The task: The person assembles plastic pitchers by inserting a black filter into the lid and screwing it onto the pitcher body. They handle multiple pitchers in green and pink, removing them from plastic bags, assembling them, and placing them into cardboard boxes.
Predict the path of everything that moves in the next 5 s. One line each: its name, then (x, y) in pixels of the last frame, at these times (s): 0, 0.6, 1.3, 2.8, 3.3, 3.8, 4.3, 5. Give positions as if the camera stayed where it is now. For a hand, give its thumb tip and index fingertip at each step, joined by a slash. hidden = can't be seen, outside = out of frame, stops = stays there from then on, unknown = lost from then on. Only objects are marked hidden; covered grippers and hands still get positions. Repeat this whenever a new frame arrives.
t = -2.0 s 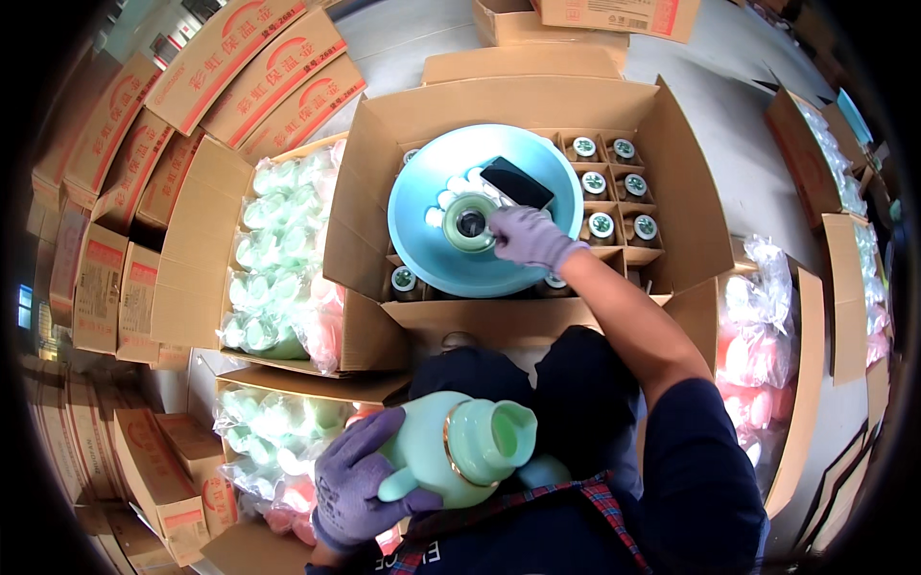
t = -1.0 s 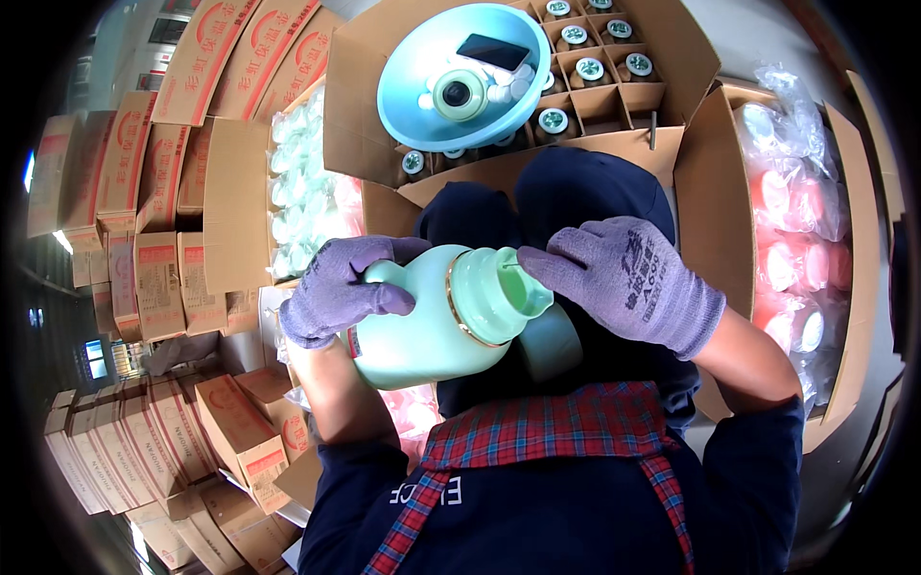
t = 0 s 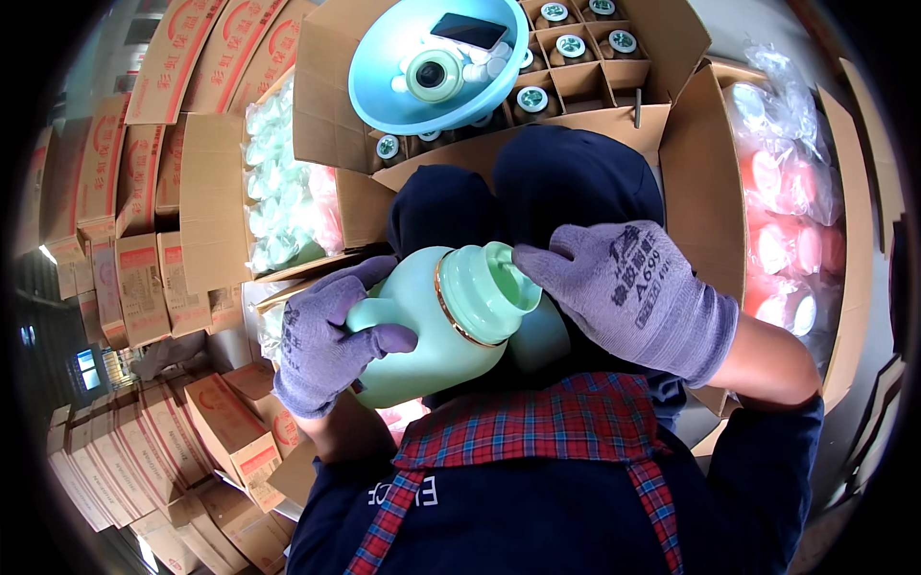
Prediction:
mint green pitcher body: (423, 325) (427, 325) (432, 331) (355, 269) (365, 265) (370, 259) (506, 192) (646, 159)
mint green cup lid: (541, 338) (541, 338) (541, 338) (541, 338) (541, 338) (541, 338) (541, 338) (477, 308)
left hand: (417, 346)/(369, 317) (422, 347)/(369, 325) (434, 385)/(376, 357) (341, 349)/(324, 316) (374, 353)/(341, 323) (387, 328)/(349, 313) (447, 304)/(387, 252) (482, 365)/(429, 276)
right hand: (565, 284)/(529, 249) (552, 283)/(532, 244) (570, 292)/(556, 270) (677, 189)/(668, 177) (599, 75)/(585, 59) (477, 78)/(466, 75) (443, 74)/(418, 62) (745, 87)/(723, 94)

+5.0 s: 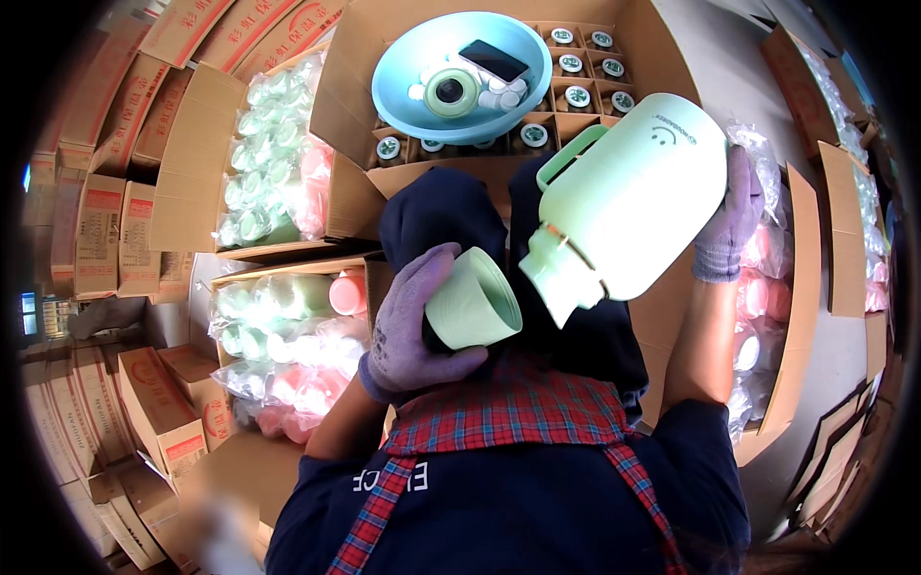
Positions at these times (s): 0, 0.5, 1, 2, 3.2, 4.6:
mint green pitcher body: (630, 198) (495, 268) (495, 268) (495, 268) (643, 327) (493, 231)
mint green cup lid: (472, 300) (378, 149) (452, 114) (484, 110) stops
silver glass liner: (577, 99) (577, 99) (576, 104) (566, 77) (622, 333) hidden
left hand: (473, 354)/(447, 257) (378, 150)/(353, 114) (463, 122)/(455, 82) (433, 212)/(416, 125) (621, 421)/(630, 270) (443, 89)/(416, 66)
right hand: (724, 151)/(705, 155) (555, 161)/(549, 134) (570, 114)/(575, 96) (651, 80)/(598, 65) (673, 298)/(659, 260) (478, 252)/(515, 225)

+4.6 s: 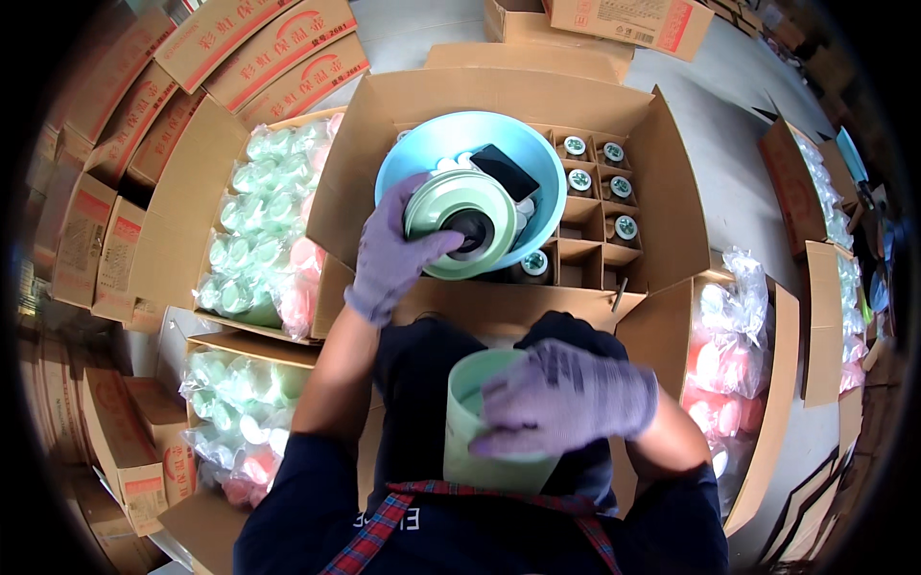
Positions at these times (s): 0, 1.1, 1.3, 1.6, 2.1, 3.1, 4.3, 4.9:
mint green pitcher body: (497, 424) (500, 467) (500, 467) (500, 467) (500, 467) (488, 460) (506, 534) (508, 473)
green round base with black plug: (462, 224) (503, 369) (509, 420) (516, 420) (512, 417) (503, 417) (523, 554) (523, 449)
left hand: (457, 234)/(430, 195) (451, 406)/(475, 326) (448, 437)/(490, 389) (450, 455)/(480, 422) (438, 360)/(456, 321) (437, 365)/(453, 329) (509, 457)/(524, 459) (449, 460)/(447, 451)
right hand: (483, 450)/(518, 420) (629, 354)/(608, 329) (560, 420)/(535, 371) (564, 441)/(532, 417) (539, 534)/(530, 422) (528, 526)/(530, 407) (549, 568)/(521, 555) (556, 399)/(562, 356)

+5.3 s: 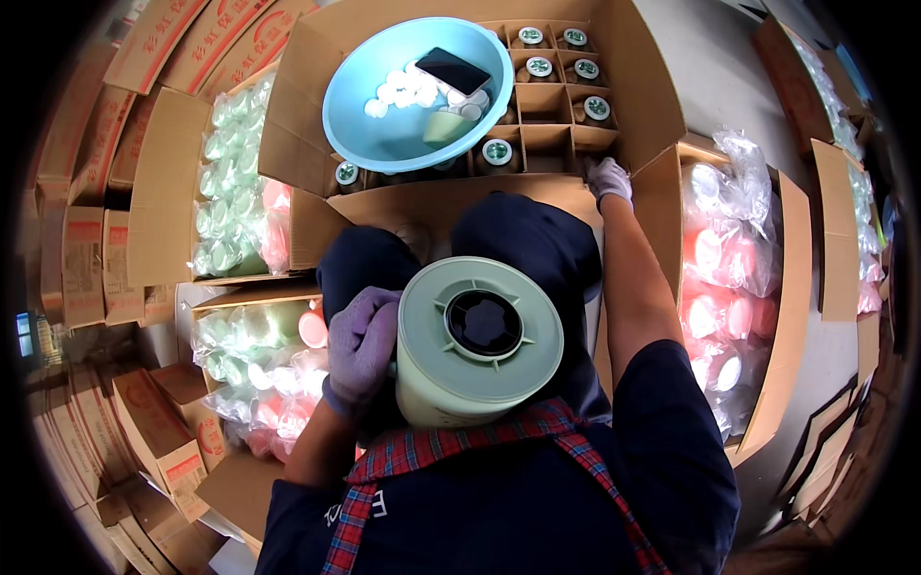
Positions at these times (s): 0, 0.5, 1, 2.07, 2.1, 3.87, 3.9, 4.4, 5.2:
mint green pitcher body: (463, 362) (467, 369) (477, 422) (464, 367) (451, 347) (465, 401) (464, 400) (478, 395) (456, 357)
mint green cup lid: (446, 128) (446, 128) (446, 128) (446, 128) (446, 128) (619, 350) (623, 343) (419, 316) (421, 269)
green round base with black plug: (481, 328) (483, 352) (513, 434) (488, 331) (453, 292) hidden hidden hidden hidden
silver glass liner: hidden hidden hidden hidden hidden (495, 380) (494, 379) (545, 406) (524, 347)
metal pronged wrench: (590, 170) (592, 152) (537, 474) (765, 454) (785, 326) hidden hidden (592, 176) (592, 176)
white stopper: hidden hidden hidden hidden hidden (403, 184) (403, 184) (403, 184) (400, 115)
left hand: (391, 315)/(409, 308) (405, 305)/(424, 297) (527, 365)/(517, 362) (395, 324)/(397, 320) (377, 315)/(380, 307) (378, 413)/(404, 357) (376, 414)/(403, 357) (417, 394)/(408, 373) (391, 341)/(398, 323)
right hand: (583, 154)/(598, 166) (583, 150)/(582, 150) (566, 495)/(512, 497) (648, 378)/(664, 330) (697, 308)/(692, 273) (670, 427)/(672, 245) (671, 420)/(668, 237) (433, 297)/(419, 269) (422, 138)/(409, 99)

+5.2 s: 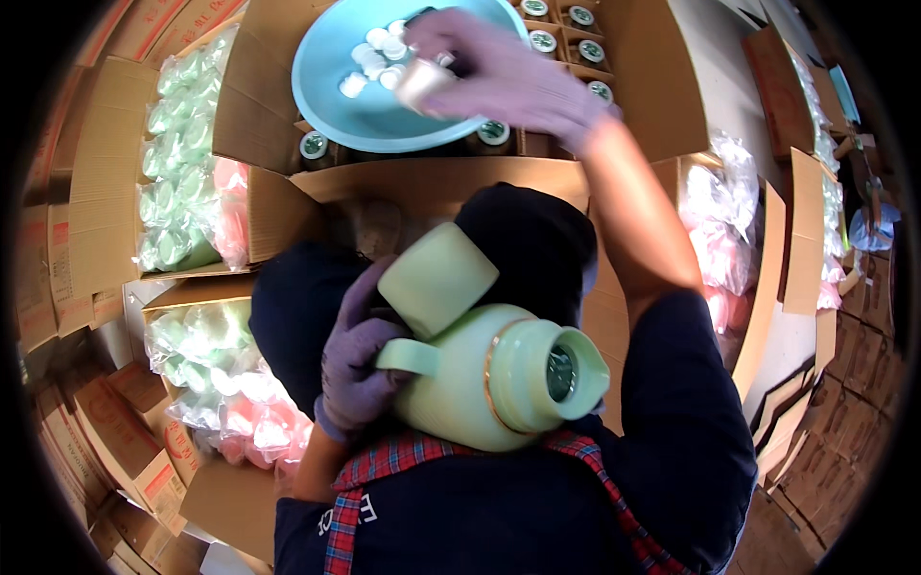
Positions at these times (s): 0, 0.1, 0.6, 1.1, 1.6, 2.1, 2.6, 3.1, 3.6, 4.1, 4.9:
mint green pitcher body: (478, 377) (475, 375) (467, 393) (488, 405) (502, 387) (472, 369) (479, 383) (487, 374) (490, 366) (482, 374) (478, 378)
mint green cup lid: (437, 279) (436, 275) (456, 300) (483, 342) (591, 368) (483, 296) (474, 307) (487, 290) (489, 283) (485, 287) (481, 293)
white stopper: (423, 83) (618, 301) (569, 533) (606, 477) hidden hidden hidden hidden hidden hidden hidden
clear plastic bag: hidden hidden hidden hidden hidden (239, 402) (255, 314) (261, 309) (261, 309) (266, 317) (129, 212)
left hand: (415, 375)/(411, 344) (419, 372)/(414, 345) (442, 379)/(437, 363) (465, 408)/(451, 384) (490, 464)/(469, 422) (565, 439)/(569, 401) (252, 305)/(241, 302) (232, 259)/(214, 256) (250, 322)/(225, 304) (271, 296)/(254, 282) (160, 201)/(154, 179)
right hand: (444, 115)/(426, 62) (583, 306)/(543, 215) (529, 517)/(515, 433) (494, 384)/(460, 305) (572, 400)/(605, 317) (500, 270)/(516, 216) (508, 319)/(529, 237) (554, 268)/(536, 230) (562, 277)/(537, 218) (552, 271)/(537, 204) (607, 183)/(608, 114)

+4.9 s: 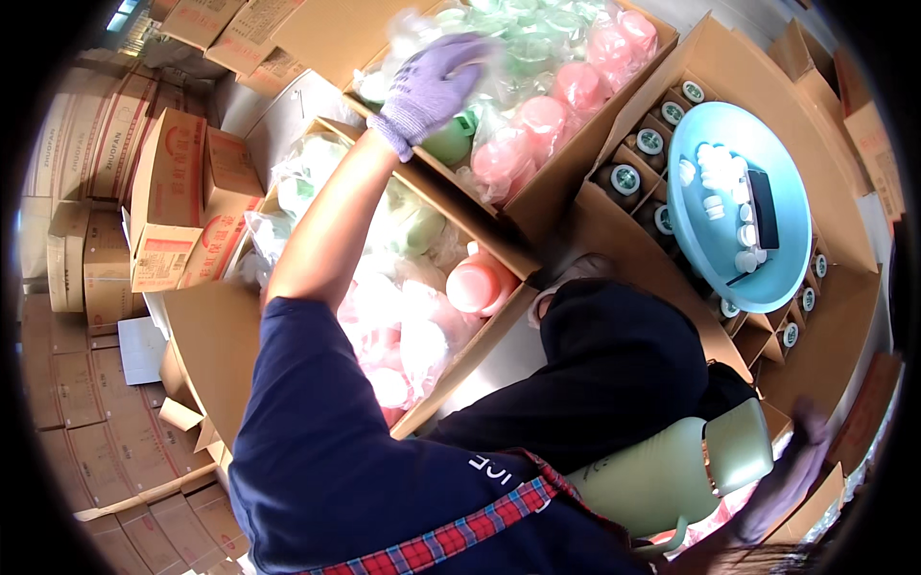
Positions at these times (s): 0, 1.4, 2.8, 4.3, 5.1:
mint green pitcher body: (648, 482) (648, 482) (620, 469) (421, 231) (445, 234)
mint green cup lid: (738, 446) (738, 446) (715, 449) (407, 207) (436, 224)
clear plastic bag: (453, 50) (817, 278) (668, 464) (405, 223) (432, 224)
left hand: (483, 78)/(492, 54) (724, 291)/(734, 253) (560, 483)/(581, 482) (387, 231)/(393, 214) (411, 252)/(409, 248)
right hand: (803, 436)/(821, 393) (818, 354)/(822, 340) (580, 541)/(586, 534) (626, 509)/(625, 491) (629, 486)/(628, 470)

